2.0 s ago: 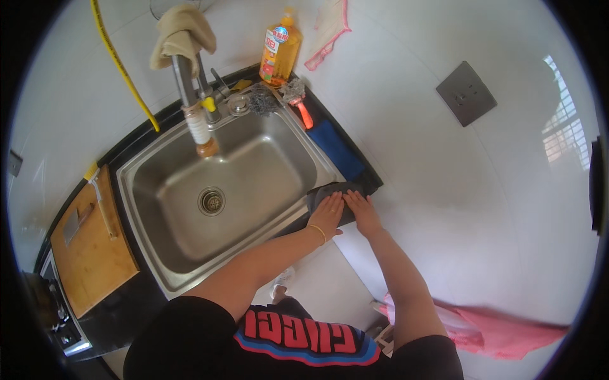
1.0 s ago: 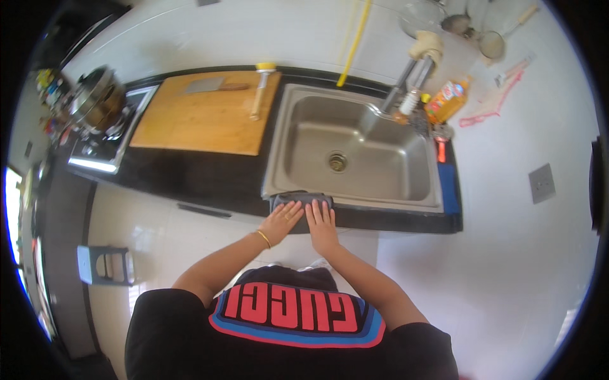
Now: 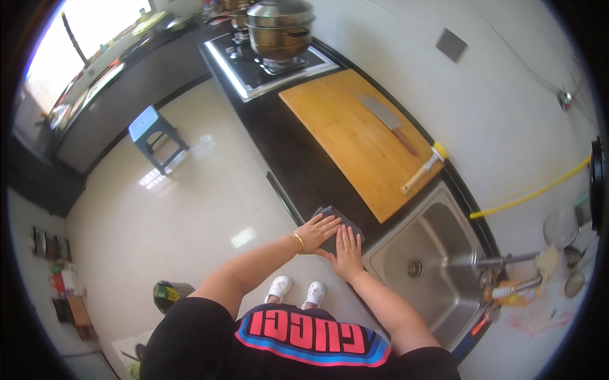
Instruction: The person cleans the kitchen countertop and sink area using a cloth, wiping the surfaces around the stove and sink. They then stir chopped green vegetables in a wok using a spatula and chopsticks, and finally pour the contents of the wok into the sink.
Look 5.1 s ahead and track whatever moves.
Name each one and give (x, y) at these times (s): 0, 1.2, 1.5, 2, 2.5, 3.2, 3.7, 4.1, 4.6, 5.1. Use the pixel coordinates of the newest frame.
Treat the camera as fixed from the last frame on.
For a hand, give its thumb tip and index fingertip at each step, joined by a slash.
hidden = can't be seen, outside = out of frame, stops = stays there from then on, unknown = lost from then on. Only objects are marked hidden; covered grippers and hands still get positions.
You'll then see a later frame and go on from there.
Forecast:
dark gray cloth: (338, 228) (154, 209) (179, 165) (249, 141) (286, 141) hidden hidden hidden hidden hidden
left hand: (327, 256)/(339, 224) (141, 208)/(147, 202) (163, 168)/(169, 160) (233, 135)/(239, 132) (257, 118)/(261, 108) (124, 144)/(125, 145) (140, 108)/(141, 110) (144, 77)/(144, 78) (124, 70)/(123, 72) (125, 61)/(122, 61)
right hand: (329, 255)/(341, 229) (161, 197)/(163, 194) (193, 160)/(197, 152) (258, 148)/(268, 143) (294, 152)/(312, 149) (152, 92)/(153, 93) (162, 64)/(163, 66) (159, 43)/(159, 44) (148, 38)/(148, 37) (140, 51)/(139, 47)

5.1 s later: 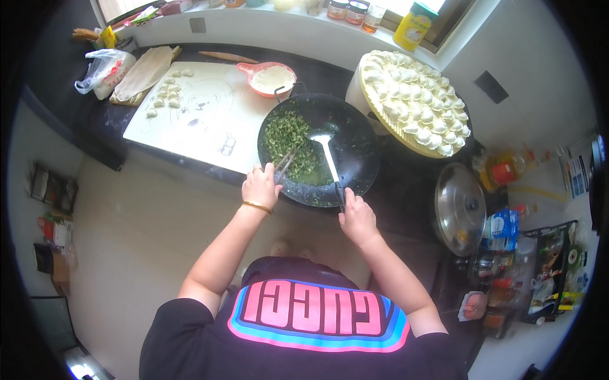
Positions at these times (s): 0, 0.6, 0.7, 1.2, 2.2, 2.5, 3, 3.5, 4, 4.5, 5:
metal spatula with black handle: (331, 166) (347, 151) (358, 167) (329, 176) (333, 152) (339, 164) (316, 172) (312, 176) (361, 193) (334, 157) (373, 148)
pair of brown chopsticks: (285, 161) (274, 159) (270, 154) (267, 149) (263, 148) (259, 150) (262, 148) (263, 144) (265, 145) stops
left hand: (278, 185)/(269, 171) (256, 174)/(260, 162) (250, 174)/(253, 160) (242, 175)/(248, 159) (237, 176)/(245, 157) (235, 175)/(243, 155) (237, 176)/(243, 157) (237, 174)/(243, 153) (235, 178)/(243, 157) (236, 182)/(245, 161) (238, 182)/(245, 162)
right hand: (341, 215)/(349, 189) (380, 187)/(378, 166) (400, 205)/(395, 184) (360, 215)/(359, 196) (364, 188)/(362, 172) (375, 198)/(372, 179) (343, 209)/(343, 191) (339, 214)/(340, 195) (400, 230)/(397, 213) (362, 192)/(361, 176) (410, 177)/(412, 168)

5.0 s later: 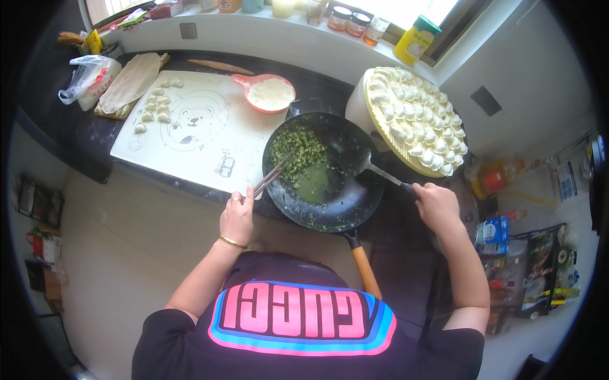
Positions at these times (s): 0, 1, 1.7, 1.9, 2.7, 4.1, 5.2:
metal spatula with black handle: (384, 175) (341, 149) (339, 150) (353, 173) (352, 193) (334, 211) (328, 201)
pair of brown chopsticks: (271, 175) (269, 177) (271, 172) (267, 170) (287, 172) (290, 179) (290, 177)
left hand: (244, 209)/(250, 187) (244, 207)/(250, 187) (239, 209)/(248, 187) (237, 205)/(244, 183) (256, 203)/(265, 181) (301, 216)/(298, 199) (272, 193)/(278, 174)
right hand: (419, 202)/(421, 193) (363, 172)/(368, 170) (369, 180)/(370, 167) (388, 205)/(386, 189) (374, 232)/(375, 217) (359, 264)/(366, 254) (342, 247)/(349, 225)

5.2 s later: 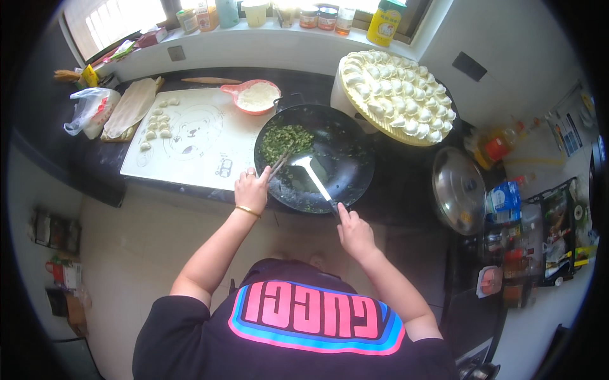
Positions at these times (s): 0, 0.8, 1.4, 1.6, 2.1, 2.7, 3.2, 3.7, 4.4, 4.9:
black wok with wooden handle: (314, 158) (314, 158) (314, 158) (314, 158) (314, 158) (315, 160) (313, 159) (314, 162) (318, 186) (314, 185)
metal spatula with black handle: (319, 184) (308, 183) (310, 180) (303, 187) (299, 191) (302, 196) (300, 198) (306, 201) (309, 225) (298, 220)
pair of brown chopsticks: (278, 166) (272, 158) (273, 161) (272, 165) (267, 171) stops
left hand: (266, 184)/(268, 166) (256, 183)/(258, 164) (260, 185)/(258, 168) (269, 186)/(261, 166) (244, 189)/(256, 198) (298, 201)/(318, 218) (314, 213)/(320, 224) (318, 233)/(328, 223) (318, 253)/(331, 249) (284, 246)/(277, 245)
right hand: (339, 227)/(343, 205) (332, 221)/(332, 203) (329, 219)/(335, 201) (313, 230)/(324, 210) (303, 236)/(318, 218) (319, 263)/(332, 259) (315, 267)/(317, 263) (316, 271)/(322, 266) (317, 299)/(322, 293) (290, 293)/(297, 289)

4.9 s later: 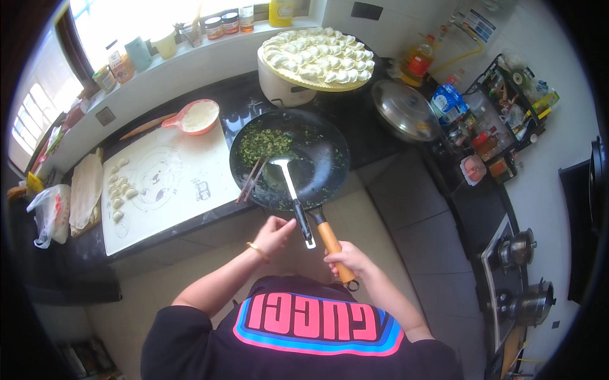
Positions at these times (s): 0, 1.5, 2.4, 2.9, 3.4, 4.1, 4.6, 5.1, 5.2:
black wok with wooden handle: (289, 160) (290, 161) (289, 160) (293, 165) (384, 209) (474, 318) (462, 375) outside outside
metal spatula with black handle: (293, 195) (266, 200) (228, 175) (234, 173) (330, 195) (475, 286) (474, 345) (486, 359) (487, 359)
pair of brown chopsticks: (251, 180) (265, 163) (246, 148) (251, 144) (360, 166) (488, 284) (480, 352) (489, 367) (490, 367)
left hand: (294, 222)/(287, 227) (270, 192)/(265, 185) (238, 179)/(224, 164) (239, 178)/(232, 174) (329, 197)/(323, 187) (466, 288)/(468, 280) (472, 347)/(475, 342) (484, 361)/(487, 357) (485, 361)/(487, 357)
right hand: (325, 259)/(327, 253) (311, 263)/(315, 259) (329, 248)/(341, 249) (338, 252)/(341, 252) (384, 307)/(389, 306) (426, 374)/(426, 373) outside outside outside

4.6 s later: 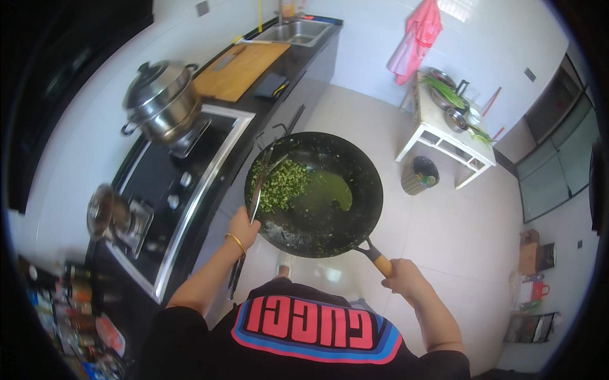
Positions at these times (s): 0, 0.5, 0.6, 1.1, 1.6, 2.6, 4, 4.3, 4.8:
black wok with wooden handle: (314, 195) (330, 112) (330, 99) (311, 60) (296, 48) (289, 48) (296, 45) stops
metal spatula with black handle: (251, 217) (277, 123) (281, 110) (274, 77) (269, 62) (273, 58) (285, 51) stops
pair of brown chopsticks: (261, 180) (291, 96) (293, 85) (278, 59) (269, 49) (268, 51) (278, 46) stops
left hand: (256, 221)/(247, 217) (281, 125)/(274, 122) (284, 114)/(277, 112) (277, 77)/(272, 77) (272, 62)/(268, 64) (276, 57)/(272, 59) (287, 50)/(284, 52) stops
right hand: (386, 282)/(389, 277) (386, 184)/(388, 183) (384, 162)/(386, 162) (361, 86)/(362, 88) (339, 62)/(340, 63) (328, 52)/(328, 53) (331, 48)/(332, 49) (330, 50)/(331, 51) (319, 46)/(319, 47)

